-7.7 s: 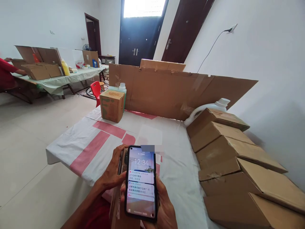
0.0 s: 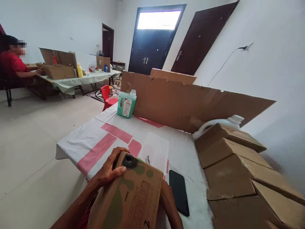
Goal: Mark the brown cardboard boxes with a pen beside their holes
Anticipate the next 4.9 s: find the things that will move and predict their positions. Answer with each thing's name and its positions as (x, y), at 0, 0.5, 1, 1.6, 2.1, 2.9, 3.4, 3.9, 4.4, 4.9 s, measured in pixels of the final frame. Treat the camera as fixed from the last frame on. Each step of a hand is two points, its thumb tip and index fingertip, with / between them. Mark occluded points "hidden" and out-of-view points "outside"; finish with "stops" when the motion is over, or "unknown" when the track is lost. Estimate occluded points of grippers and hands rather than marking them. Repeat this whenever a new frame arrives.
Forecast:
cardboard box with green coconut print: (129, 196) (117, 203) (127, 202) (125, 201) (126, 200) (147, 179) (138, 184) (129, 188) (120, 193) (125, 187)
clear pen with black cap: (148, 160) (173, 184) (165, 153) (149, 173) stops
black smartphone: (179, 191) (179, 191) (179, 191) (176, 187) (179, 192) (121, 191) (125, 186) (129, 187) (179, 189) (179, 192)
left hand: (125, 169)/(127, 153) (126, 184)/(128, 155) (122, 177)/(123, 154) (122, 171)/(123, 152) (122, 171)/(123, 152) (118, 168)/(122, 154) unknown
right hand: (152, 177)/(154, 185) (143, 172)/(141, 169) (159, 165)/(160, 172) (170, 188)/(180, 191) (177, 184)/(176, 186) (133, 176)/(112, 181) (135, 174)/(117, 174) (144, 176)/(124, 175) (184, 178)/(180, 183) (183, 193)/(185, 193)

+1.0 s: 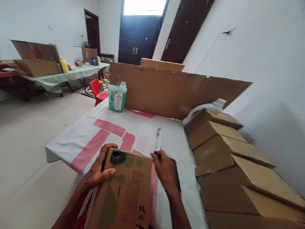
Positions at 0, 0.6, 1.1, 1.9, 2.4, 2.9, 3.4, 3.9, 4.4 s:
cardboard box with green coconut print: (123, 193) (121, 192) (121, 190) (141, 168) (133, 174) (125, 179) (116, 185) (121, 178) (111, 168)
clear pen with black cap: (158, 141) (144, 162) stops
black smartphone: (175, 175) (170, 171) (173, 175) (108, 187) (115, 179) (121, 179) (171, 173) stops
left hand: (115, 170)/(116, 148) (115, 164)/(116, 146) (115, 165)/(116, 146) (111, 162)/(116, 148) unknown
right hand: (152, 153)/(154, 160) (164, 172)/(173, 174) (170, 168)/(169, 170) (124, 168)/(103, 177) (127, 166)/(110, 168) (136, 166)/(117, 168) (176, 162)/(172, 167) (176, 175)/(178, 174) (135, 182)/(136, 162)

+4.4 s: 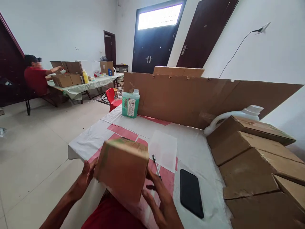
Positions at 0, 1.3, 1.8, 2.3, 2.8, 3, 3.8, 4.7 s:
narrow cardboard box with white label: outside outside outside (234, 213) (138, 148) (145, 153) (144, 144) (130, 187)
cardboard box with green coconut print: (123, 169) (124, 108) stops
right hand: (146, 186)/(148, 166) (130, 129)/(138, 121) unknown

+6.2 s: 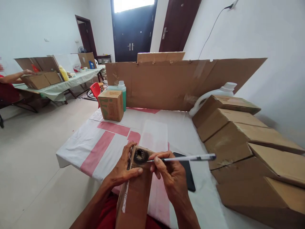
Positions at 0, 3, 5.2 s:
narrow cardboard box with white label: (135, 189) (128, 186) (106, 114)
clear pen with black cap: (181, 159) (154, 154) (154, 154)
black smartphone: (187, 173) (168, 162) (183, 169)
left hand: (142, 169)/(135, 143) (129, 162)/(124, 143) (96, 99)/(101, 104)
right hand: (157, 155)/(155, 159) (179, 156)/(162, 155) (115, 115)/(108, 119)

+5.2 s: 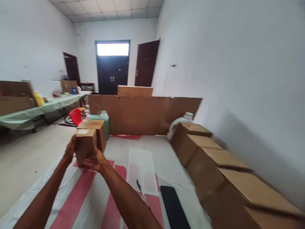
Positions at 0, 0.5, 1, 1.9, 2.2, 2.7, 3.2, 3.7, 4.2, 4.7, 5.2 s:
small flat cardboard box: (262, 219) (262, 219) outside (109, 189) (116, 189) (127, 197) (121, 175) (114, 221) outside outside outside
clear pen with black cap: (143, 194) (143, 194) (143, 194) (143, 194) (143, 194) (143, 194) (143, 194) (155, 195) (169, 197) (163, 212) (174, 212)
right hand: (97, 148)/(89, 153) outside outside (126, 228)/(128, 201) (134, 195)/(130, 187) (157, 191)/(144, 188) (136, 173)/(132, 167) unknown

